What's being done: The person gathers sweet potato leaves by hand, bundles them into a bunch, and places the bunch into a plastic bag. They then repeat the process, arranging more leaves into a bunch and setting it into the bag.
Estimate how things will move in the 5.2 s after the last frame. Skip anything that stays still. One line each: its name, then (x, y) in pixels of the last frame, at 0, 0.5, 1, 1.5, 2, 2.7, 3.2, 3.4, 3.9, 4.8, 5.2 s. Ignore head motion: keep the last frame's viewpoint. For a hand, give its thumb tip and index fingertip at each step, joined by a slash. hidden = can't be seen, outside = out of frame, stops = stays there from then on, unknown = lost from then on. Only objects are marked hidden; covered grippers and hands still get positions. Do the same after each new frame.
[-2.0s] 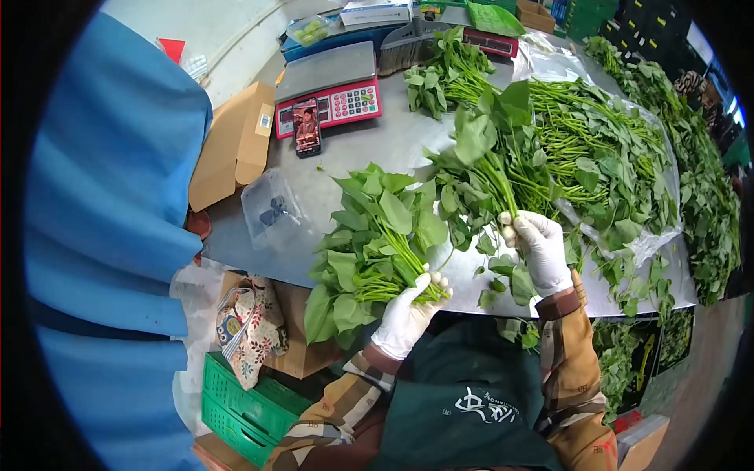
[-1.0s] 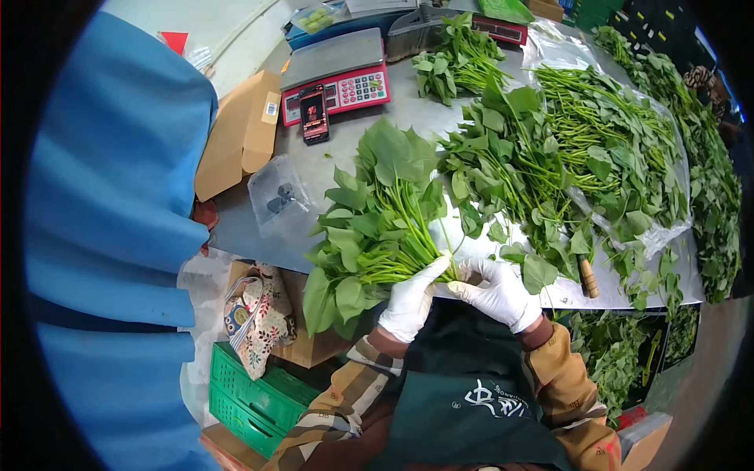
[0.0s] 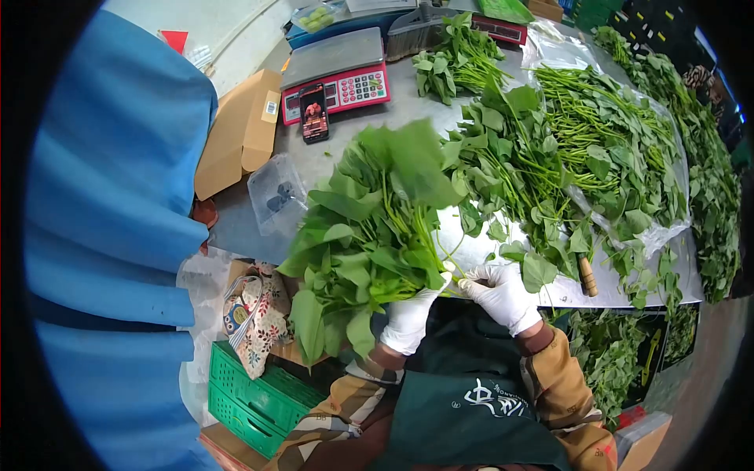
bunch of sweet potato leaves: (375, 235) (410, 241) (401, 237) (405, 238) (406, 238) (384, 238) (380, 236) (380, 237) (379, 238) (382, 230) (356, 217)
leafy sweet potato sprig: hidden hidden hidden hidden hidden hidden (495, 166) (499, 162) (495, 101) (403, 191) (369, 174)
left hand: (440, 278)/(436, 260) (454, 287)/(449, 266) (452, 275)/(455, 263) (459, 279)/(468, 272) (450, 265)/(458, 257) (434, 263)/(437, 259) (435, 265)/(441, 262) (435, 265)/(441, 263) (434, 266)/(441, 264) (426, 252)/(436, 242) (397, 235)/(410, 226)
right hand: (464, 286)/(463, 286) (472, 286)/(473, 282) (472, 292)/(470, 296) (483, 306)/(478, 306) (501, 334)/(495, 331) (549, 224)/(540, 222) (515, 207)/(517, 203) (516, 197)/(511, 205) (520, 186)/(514, 182) (462, 260)/(468, 256) (485, 257)/(492, 246)

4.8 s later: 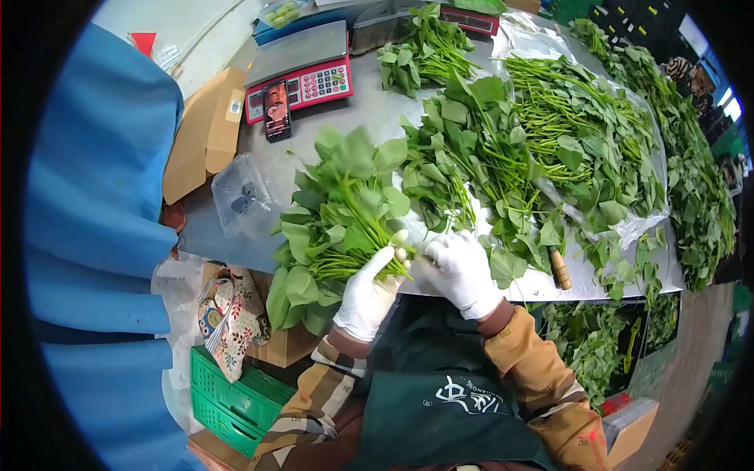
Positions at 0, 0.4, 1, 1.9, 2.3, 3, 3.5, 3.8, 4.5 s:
bunch of sweet potato leaves: (339, 230) (312, 218) (336, 227) (337, 222) (338, 224) (350, 230) (308, 225) (281, 238) (318, 236)
leafy sweet potato sprig: (359, 188) (323, 173) hidden hidden hidden hidden hidden hidden hidden
leafy sweet potato sprig: hidden hidden (444, 173) (468, 160) (467, 148) (399, 195) hidden hidden hidden
leafy sweet potato sprig: hidden hidden hidden hidden hidden hidden hidden (492, 161) (510, 148)
left hand: (384, 251)/(395, 240) (353, 235)/(367, 225) (378, 253)/(392, 247) (369, 245)/(374, 232) (369, 245)/(374, 233) (404, 253)/(411, 240) (374, 240)/(370, 225) (325, 235)/(325, 225) (361, 249)/(364, 239)
right hand: (422, 258)/(428, 254) (447, 254)/(454, 242) (465, 214)/(474, 208) (501, 205)/(501, 208) (501, 208)/(500, 200) (431, 258)/(423, 241) (440, 256)/(447, 251) (521, 228)/(529, 211) (546, 209)/(545, 204)

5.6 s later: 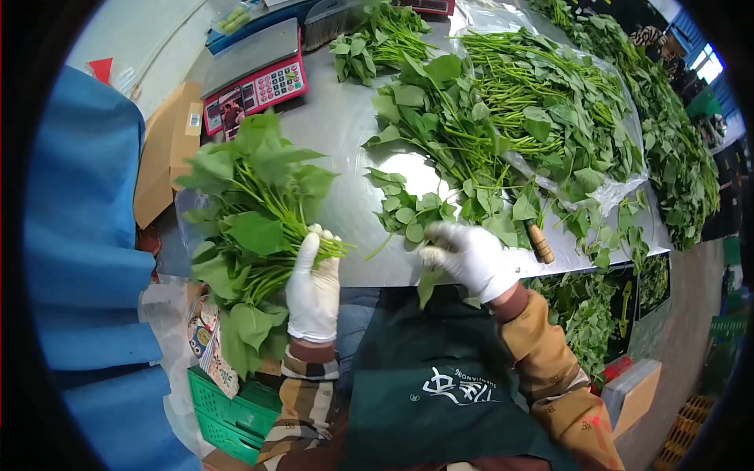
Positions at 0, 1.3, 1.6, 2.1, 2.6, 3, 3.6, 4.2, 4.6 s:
bunch of sweet potato leaves: (257, 230) (313, 234) (313, 233) (310, 228) (308, 228) (315, 235) (325, 227) stops
leafy sweet potato sprig: hidden (405, 129) (433, 77) (326, 192) (319, 185) hidden hidden hidden hidden
leafy sweet potato sprig: hidden hidden hidden hidden hidden hidden (447, 113) (459, 58) (466, 76)
left hand: (312, 239)/(313, 229) (368, 260)/(378, 253) (366, 261)/(373, 247) (368, 251)/(376, 236) (366, 243)/(373, 233) (376, 254)/(379, 244) stops
right hand: (428, 252)/(433, 236) (443, 169)/(445, 168) (444, 172)/(438, 167) (387, 258)/(390, 253) (498, 184)/(491, 179) (479, 161)/(481, 140) (475, 158)/(478, 153) (530, 109)/(522, 108) (511, 156)/(504, 146)

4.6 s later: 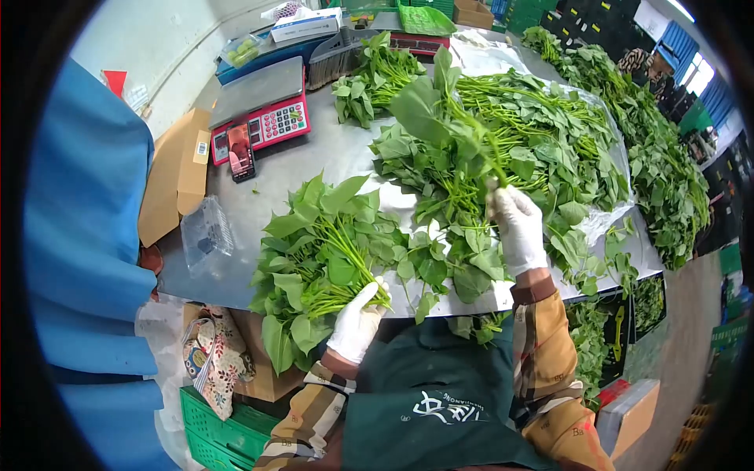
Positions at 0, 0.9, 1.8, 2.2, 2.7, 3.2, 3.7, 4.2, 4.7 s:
leafy sweet potato sprig: (454, 124) (389, 208) (390, 204) (383, 204) (383, 204) (381, 198) (393, 206) hidden hidden
right hand: (494, 196)/(488, 187) (405, 306)/(398, 286) (392, 286)/(391, 283) (391, 286)/(390, 280) (394, 284)/(392, 281) (418, 273)/(413, 273) (402, 276)/(392, 264) (389, 287)/(389, 279) (388, 288)/(389, 283)

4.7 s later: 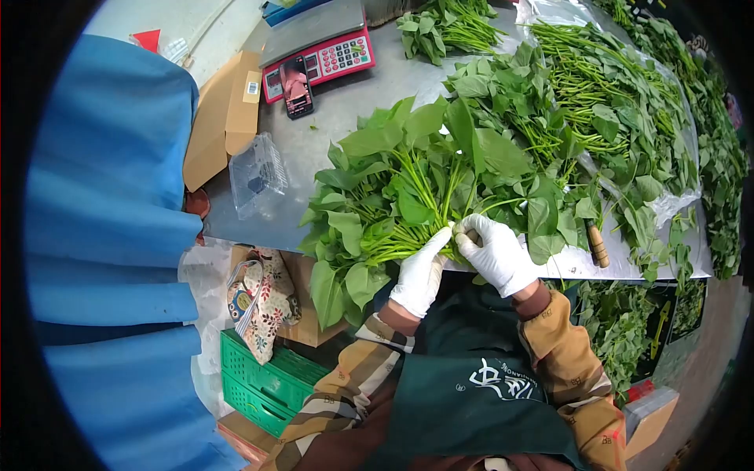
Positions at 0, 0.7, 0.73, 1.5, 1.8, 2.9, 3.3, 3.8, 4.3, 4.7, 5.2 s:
bunch of sweet potato leaves: (398, 203) (396, 202) (395, 202) (382, 204) (385, 202) (347, 209) (399, 220) (411, 215) (415, 212) (365, 192) (445, 208)
leafy sweet potato sprig: hidden hidden hidden (407, 137) (388, 155) hidden hidden hidden hidden hidden hidden
left hand: (443, 235)/(446, 223) (441, 231)/(443, 219) (441, 231)/(444, 218) (436, 237)/(441, 223) (437, 238)/(442, 223) (364, 230)/(357, 216) (347, 233)/(335, 220) (365, 228)/(356, 221) (370, 227)/(359, 217) (400, 247)/(388, 233) (449, 243)/(440, 224)
right hand: (461, 239)/(462, 232) (467, 260)/(470, 247) (468, 259)/(471, 247) (452, 248)/(446, 234) (458, 237)/(454, 221) (484, 242)/(480, 231) (485, 249)/(484, 237) (487, 250)/(486, 237) (486, 251)/(486, 244) (474, 258)/(476, 233) (460, 293)/(453, 266)

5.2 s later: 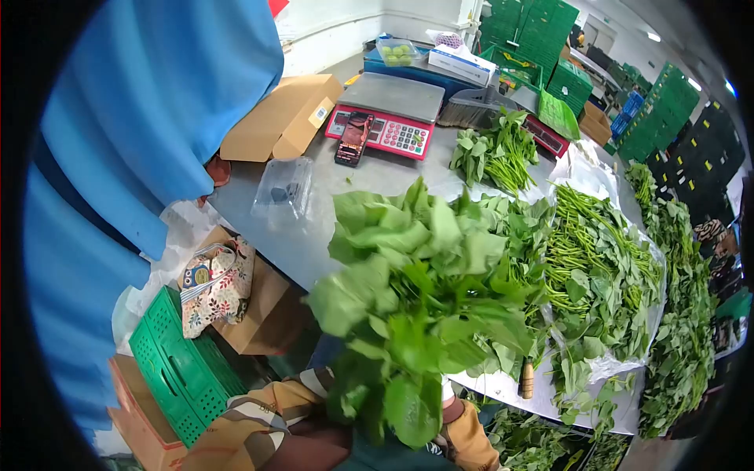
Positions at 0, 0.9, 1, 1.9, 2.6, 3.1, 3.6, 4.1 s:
bunch of sweet potato leaves: (418, 300) (518, 289) (531, 282) (638, 149) (534, 146) (531, 137) (533, 145) (533, 145)
left hand: (409, 327)/(410, 310) (448, 358)/(453, 314) (456, 362)/(462, 311) (407, 235)/(408, 214) (406, 234)/(411, 210) (406, 231)/(408, 209) (404, 233)/(405, 212) (406, 236)/(403, 217)
right hand: (401, 366)/(405, 345) (472, 324)/(467, 311) (486, 320)/(476, 307) (594, 190)/(600, 180) (529, 168)/(533, 164) (531, 166)/(536, 158) (547, 134)/(551, 126) (542, 245)/(541, 212)

